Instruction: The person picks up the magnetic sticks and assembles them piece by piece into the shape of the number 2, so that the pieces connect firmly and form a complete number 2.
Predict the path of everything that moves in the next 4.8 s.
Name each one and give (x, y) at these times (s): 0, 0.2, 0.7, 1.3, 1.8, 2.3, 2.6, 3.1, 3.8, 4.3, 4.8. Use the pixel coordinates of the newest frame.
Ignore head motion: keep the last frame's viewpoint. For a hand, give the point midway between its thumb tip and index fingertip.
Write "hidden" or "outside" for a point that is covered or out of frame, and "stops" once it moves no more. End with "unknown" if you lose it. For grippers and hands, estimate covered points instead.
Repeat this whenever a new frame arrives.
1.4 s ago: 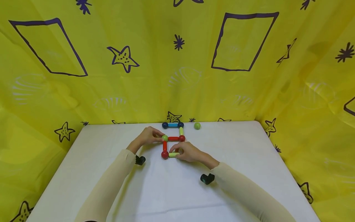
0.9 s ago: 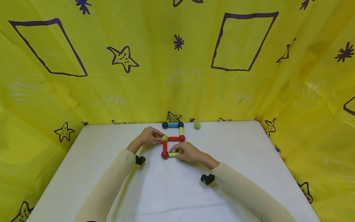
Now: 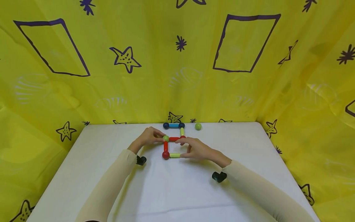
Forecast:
light green magnetic ball: (198, 126) (198, 126) (198, 126) (198, 126) (198, 126) (198, 126) (198, 127) (198, 127) (197, 130) (201, 134) (197, 141)
right hand: (180, 150) (185, 145) (202, 135) (204, 127) (202, 124) (200, 126) (200, 127) (200, 127) (200, 130) (203, 135) (200, 142)

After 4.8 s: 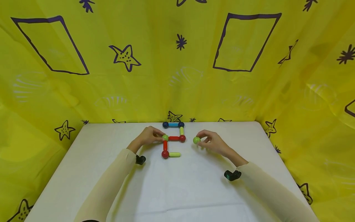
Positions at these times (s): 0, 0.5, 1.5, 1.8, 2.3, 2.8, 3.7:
light green magnetic ball: (197, 141) (188, 147) (184, 152) stops
left hand: (167, 138) (166, 138) (167, 138) (167, 137) (173, 139) (180, 154) (180, 155)
right hand: (199, 141) (190, 148) (187, 153) stops

